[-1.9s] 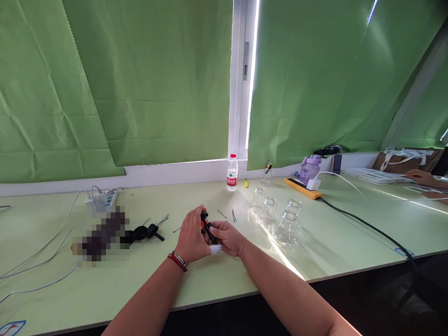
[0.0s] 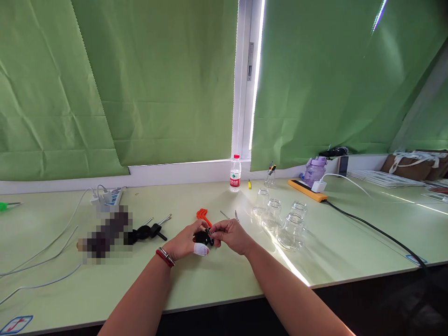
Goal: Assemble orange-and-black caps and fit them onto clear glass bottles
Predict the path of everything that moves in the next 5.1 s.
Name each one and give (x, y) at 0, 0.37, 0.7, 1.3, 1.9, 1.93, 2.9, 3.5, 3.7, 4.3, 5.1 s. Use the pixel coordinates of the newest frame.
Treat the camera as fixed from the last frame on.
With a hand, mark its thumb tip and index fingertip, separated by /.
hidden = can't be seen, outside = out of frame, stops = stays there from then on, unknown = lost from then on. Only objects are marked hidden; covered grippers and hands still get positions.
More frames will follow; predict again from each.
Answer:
right hand: (212, 236)/(209, 234) (208, 244)/(204, 244) (207, 245)/(204, 247) (207, 246)/(206, 248) (206, 247)/(205, 246) (206, 247)/(205, 246) (206, 247)/(205, 247) (206, 245)/(204, 246) (206, 245)/(208, 248) (206, 248)/(210, 246) (210, 246)/(212, 247)

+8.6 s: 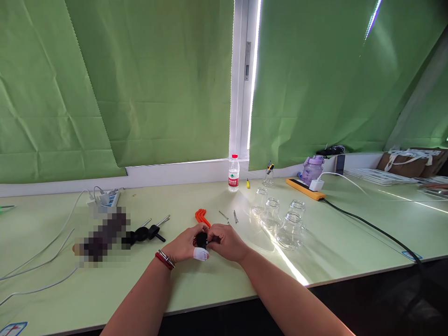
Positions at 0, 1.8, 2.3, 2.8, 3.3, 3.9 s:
orange-and-black cap assembly: (201, 240) (201, 238) (201, 239) (200, 238) (201, 237) (202, 230)
left hand: (207, 255)/(207, 240) (209, 254)/(207, 237) (207, 254)/(206, 236) (206, 255)/(206, 236) (207, 253)/(206, 237) (209, 248)/(207, 226)

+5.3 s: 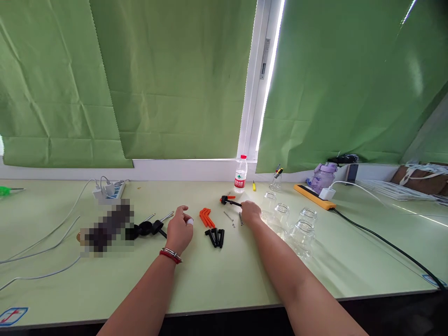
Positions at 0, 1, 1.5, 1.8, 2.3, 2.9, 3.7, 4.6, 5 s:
black cap with metal spout: (158, 226) (155, 223) (153, 222) (189, 216) (201, 221) (204, 222) (210, 232) (200, 224) (201, 225)
orange lever: (208, 216) (211, 215) (212, 214) (226, 202) (237, 209) (225, 220) (223, 231) (211, 220) (212, 220)
left hand: (190, 222)/(188, 209) (161, 228)/(159, 222) (164, 225)/(165, 223) (191, 217)/(194, 210) (202, 223)/(206, 216) (207, 224)/(208, 215) (207, 216)/(216, 220) (198, 213)/(203, 214) (199, 214)/(205, 216)

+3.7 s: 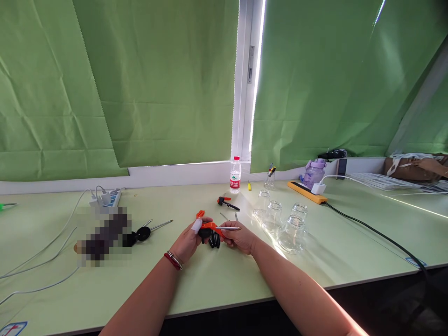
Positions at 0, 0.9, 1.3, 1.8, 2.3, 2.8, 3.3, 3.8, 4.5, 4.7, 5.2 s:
black cap with metal spout: (204, 232) (195, 226) (196, 227) (197, 227) (197, 228) (202, 233) (205, 238) (203, 234) (205, 231) (204, 235) (195, 226)
orange lever: (215, 230) (204, 221) (205, 221) (206, 222) (207, 223) (211, 230) (215, 235) (208, 240) (203, 227) (201, 224) (198, 216)
thin metal spring: (224, 216) (224, 216) (227, 216) (229, 215) (231, 206) (215, 223) (206, 219) hidden hidden hidden hidden
left hand: (202, 218)/(212, 221) (194, 216)/(199, 217) (195, 217)/(200, 218) (195, 217)/(201, 218) (196, 218)/(203, 220) (203, 220)/(210, 223) (208, 225)/(212, 232) (207, 222)/(210, 230) (204, 221)/(211, 225) (213, 234)/(216, 223) (203, 219)/(202, 220)
right hand: (220, 230)/(220, 233) (231, 222)/(228, 227) (238, 227)/(233, 230) (237, 221)/(232, 223) (239, 210)/(234, 208) (218, 224)/(219, 222) (208, 217)/(206, 215) (205, 221)/(202, 221) (209, 237)/(199, 232) (206, 242)/(197, 239) (222, 225)/(226, 230)

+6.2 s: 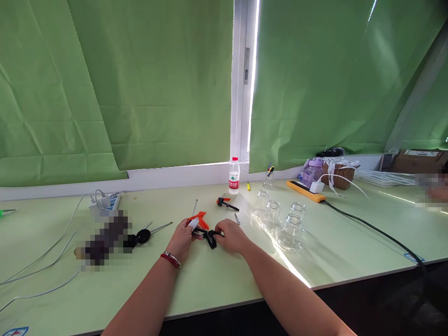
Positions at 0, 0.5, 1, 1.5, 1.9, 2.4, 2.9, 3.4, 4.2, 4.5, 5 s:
black cap with metal spout: (193, 227) (196, 226) (196, 225) (197, 224) (200, 220) (205, 220) (206, 222) (201, 231) (200, 243) stops
orange lever: (197, 218) (199, 218) (199, 217) (200, 218) (202, 224) (204, 225) (206, 226) (200, 235) (188, 251) stops
small metal screw: (229, 226) (229, 226) (229, 226) (229, 226) (229, 226) (229, 226) (229, 226) (229, 226) (230, 226) (229, 225) (208, 231)
left hand: (200, 219)/(199, 222) (206, 232)/(203, 221) (205, 232)/(202, 223) (205, 225)/(197, 214) (214, 237)/(203, 212) (220, 246)/(206, 207) (217, 245)/(209, 208) (211, 242)/(206, 214) (205, 233)/(208, 227) stops
right hand: (216, 235)/(216, 235) (216, 235)/(213, 236) (215, 236)/(211, 235) (213, 237)/(209, 234) (211, 233)/(210, 231) (211, 233)/(210, 233) (212, 232)/(208, 233) (243, 214)/(241, 213) (233, 229)/(230, 230) (233, 228)/(230, 229) (210, 232)/(208, 229)

